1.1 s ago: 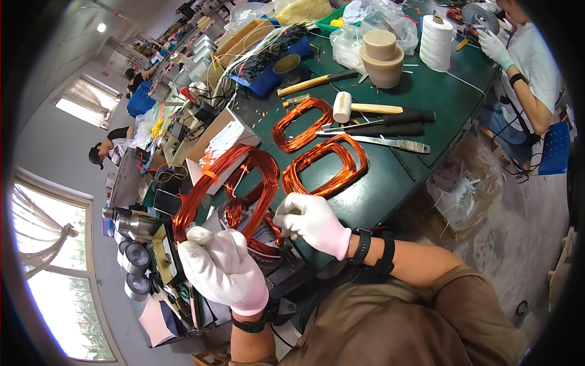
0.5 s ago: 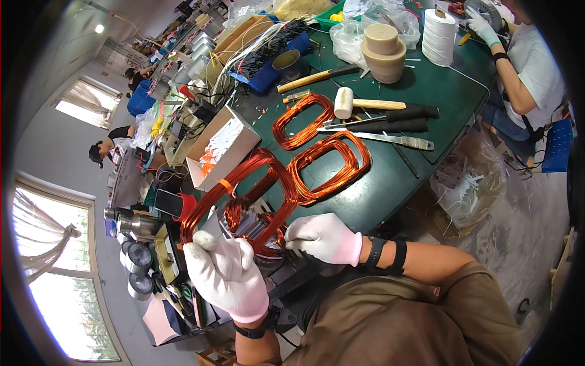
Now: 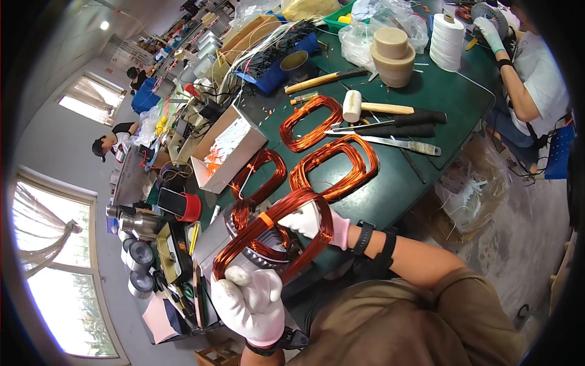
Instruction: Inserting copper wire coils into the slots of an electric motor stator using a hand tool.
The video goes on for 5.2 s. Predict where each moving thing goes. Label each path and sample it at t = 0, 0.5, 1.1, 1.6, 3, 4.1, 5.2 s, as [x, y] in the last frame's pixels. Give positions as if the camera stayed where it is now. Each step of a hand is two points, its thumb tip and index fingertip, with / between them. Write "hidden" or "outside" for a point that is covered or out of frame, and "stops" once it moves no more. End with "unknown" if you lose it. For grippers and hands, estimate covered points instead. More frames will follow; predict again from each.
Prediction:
large copper wire coil with orange tie: [272, 240] [273, 240] [274, 233] [272, 234] [271, 220] [281, 217] [276, 175]
grey motor stator with copper windings: [245, 242] [245, 240] [250, 244] [253, 272] stops
left hand: [212, 282]/[242, 278] [216, 285]/[249, 280] [227, 272]/[252, 259] [229, 266]/[252, 258] [221, 252]/[238, 236] [283, 215]/[281, 195] [245, 190]/[245, 188]
right hand: [278, 217]/[271, 215] [292, 243]/[281, 229] [296, 234]/[286, 231] [308, 232]/[297, 227] [303, 244]/[295, 241] [295, 213]/[262, 183] [260, 227]/[253, 200]

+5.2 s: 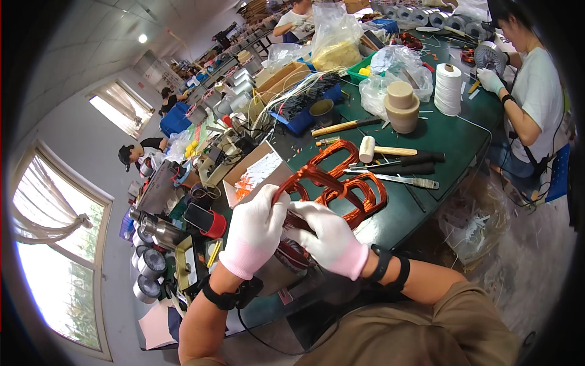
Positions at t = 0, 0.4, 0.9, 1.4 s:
large copper wire coil with orange tie: [309, 192] [311, 206] [310, 205] [302, 202]
left hand: [285, 200]/[284, 200] [287, 210]/[284, 205] [284, 211]/[283, 210] [279, 219]/[277, 221]
right hand: [291, 231]/[289, 210] [287, 229]/[275, 224] [288, 230]/[287, 238] [293, 237]/[288, 216]

